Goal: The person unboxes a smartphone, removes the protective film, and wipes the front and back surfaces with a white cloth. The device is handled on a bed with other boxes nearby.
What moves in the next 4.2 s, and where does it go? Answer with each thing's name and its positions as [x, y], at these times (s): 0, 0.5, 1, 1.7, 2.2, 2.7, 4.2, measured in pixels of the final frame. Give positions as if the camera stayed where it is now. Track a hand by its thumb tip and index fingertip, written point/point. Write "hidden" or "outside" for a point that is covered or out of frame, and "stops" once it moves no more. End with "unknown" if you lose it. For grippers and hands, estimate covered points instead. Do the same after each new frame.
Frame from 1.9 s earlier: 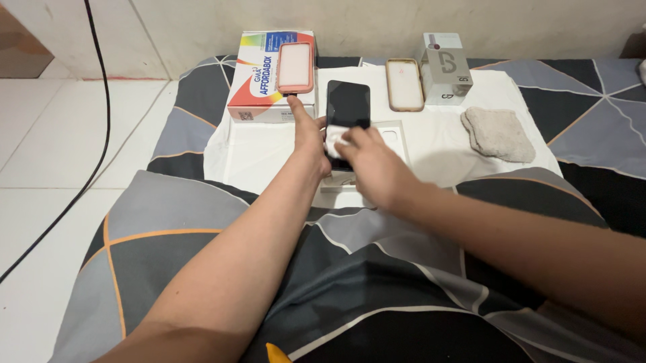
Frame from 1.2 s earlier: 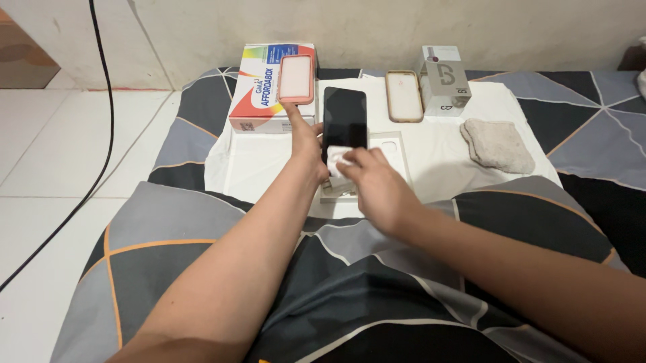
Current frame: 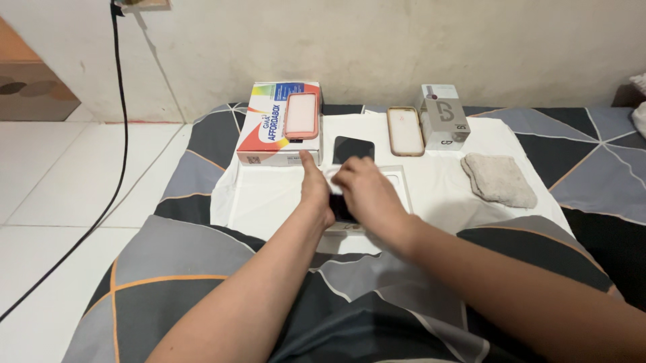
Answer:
blue gradient smartphone: [352, 177] [348, 174] [348, 172] [346, 174] [339, 167] [345, 166] [345, 174]
small white wiping cloth: [334, 179] [332, 181] [331, 189] [346, 165] [336, 182] [330, 194] [353, 140]
left hand: [301, 151]/[326, 168] [296, 151]/[330, 165] [295, 149]/[336, 164] [292, 147]/[333, 165] [285, 145]/[330, 160] [289, 141]/[327, 162] [325, 161]/[336, 166]
right hand: [345, 186]/[336, 181] [342, 190]/[331, 185] [340, 195]/[330, 191] [355, 173]/[349, 169] [346, 188]/[339, 186] [344, 199]/[333, 197] [364, 148]/[353, 141]

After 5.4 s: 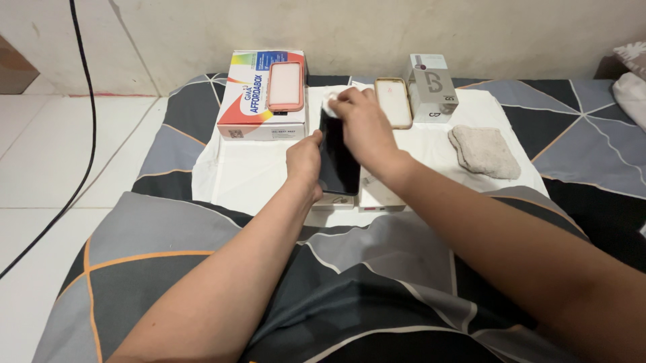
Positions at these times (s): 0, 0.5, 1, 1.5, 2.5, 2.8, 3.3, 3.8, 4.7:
small white wiping cloth: [331, 104] [316, 138] [313, 146] [326, 109] [315, 139] [324, 105] [320, 147] [336, 139] [335, 141]
left hand: [319, 129]/[330, 135] [282, 116]/[316, 135] [275, 114]/[316, 136] [276, 110]/[326, 133] [277, 113]/[313, 133] [282, 111]/[330, 133] [276, 107]/[332, 131] [272, 114]/[324, 134] [286, 120]/[327, 136]
right hand: [346, 116]/[331, 103] [341, 153]/[316, 142] [338, 165]/[313, 152] [345, 126]/[324, 112] [339, 157]/[315, 140] [339, 120]/[324, 107] [348, 167]/[321, 149] [362, 158]/[335, 142] [350, 148]/[336, 144]

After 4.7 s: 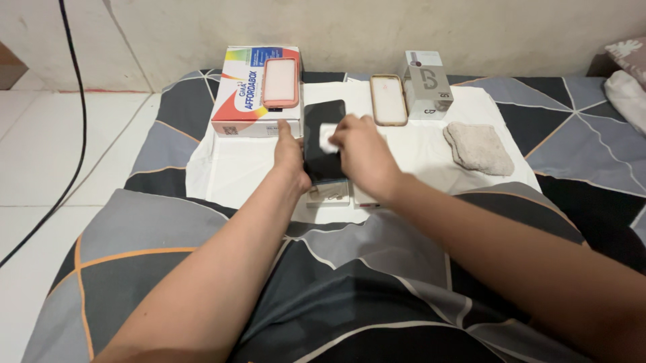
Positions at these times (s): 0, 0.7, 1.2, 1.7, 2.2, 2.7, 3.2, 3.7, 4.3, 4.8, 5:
small white wiping cloth: [329, 138] [334, 92] [320, 131] [321, 113] [328, 86] [321, 123] [320, 127] [330, 92] [313, 132] [327, 128] [320, 143]
left hand: [280, 118]/[321, 133] [325, 123]/[332, 125] [311, 119]/[324, 123] [312, 118]/[326, 130] [320, 114]/[335, 138] [311, 112]/[334, 123] [311, 113]/[335, 121] [320, 112]/[340, 131] [310, 119]/[332, 122] [293, 122]/[329, 122] [276, 117]/[326, 123]
right hand: [344, 145]/[330, 142] [344, 103]/[337, 98] [331, 147]/[328, 136] [325, 130]/[324, 119] [330, 100]/[331, 90] [321, 137]/[330, 114] [319, 139]/[328, 119] [330, 104]/[337, 87] [328, 152]/[313, 131] [351, 154]/[323, 127] [342, 176]/[312, 148]

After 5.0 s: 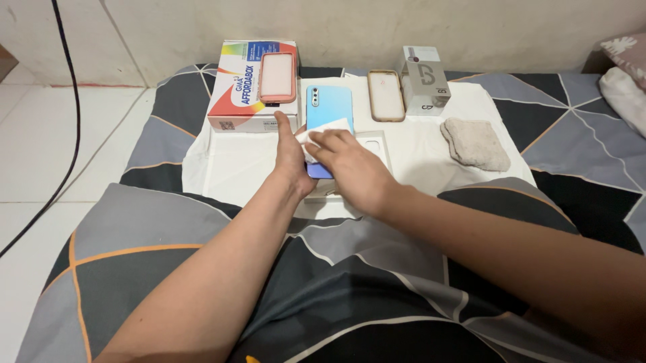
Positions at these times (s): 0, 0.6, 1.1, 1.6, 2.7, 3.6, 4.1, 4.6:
small white wiping cloth: [318, 138] [315, 139] [330, 106] [333, 126] [331, 124] [327, 136] [335, 125] [329, 124]
right hand: [339, 172]/[310, 144] [341, 167]/[315, 135] [352, 114]/[329, 107] [365, 137]/[329, 137] [352, 142]/[325, 132] [356, 154]/[323, 149] [359, 143]/[329, 134] [348, 145]/[321, 133]

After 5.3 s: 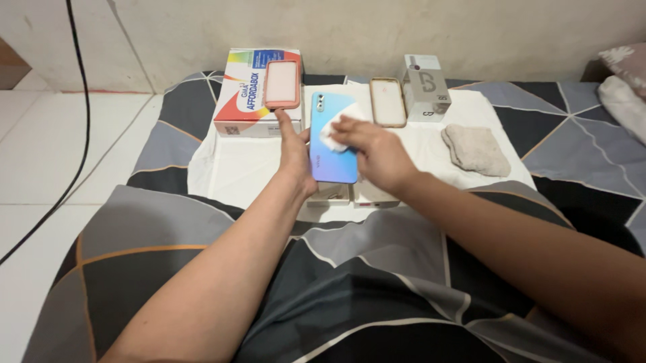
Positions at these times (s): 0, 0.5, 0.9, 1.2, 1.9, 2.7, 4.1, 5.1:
small white wiping cloth: [340, 129] [333, 136] [328, 145] [333, 126] [327, 141] [325, 136] [325, 125] [325, 145]
right hand: [363, 150]/[334, 136] [359, 155]/[330, 144] [354, 164]/[321, 155] [349, 148]/[322, 136] [347, 160]/[320, 151] [344, 156]/[319, 147] [345, 144]/[317, 129] [345, 167]/[317, 153]

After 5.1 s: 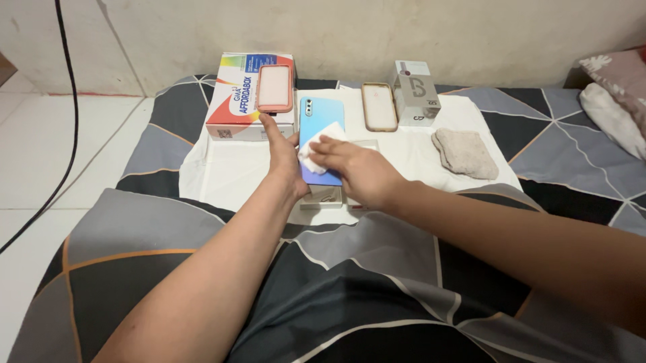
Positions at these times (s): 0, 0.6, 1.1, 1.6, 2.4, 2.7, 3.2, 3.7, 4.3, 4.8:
small white wiping cloth: [319, 148] [314, 108] [318, 115] [325, 125] [321, 151] [328, 150] [332, 156] [329, 122] [331, 117] [333, 153]
left hand: [258, 114]/[319, 126] [273, 114]/[328, 133] [274, 116]/[318, 137] [276, 114]/[313, 138] [260, 121]/[315, 129] [256, 122]/[314, 128] [254, 123]/[313, 130] [265, 118]/[325, 134] [277, 119]/[324, 132] [302, 133]/[323, 135]
right hand: [339, 170]/[312, 156] [327, 126]/[308, 112] [338, 139]/[316, 115] [345, 155]/[323, 126] [346, 186]/[317, 152] [354, 178]/[325, 148] [363, 183]/[325, 157] [368, 143]/[326, 122] [362, 139]/[329, 114] [351, 170]/[332, 159]

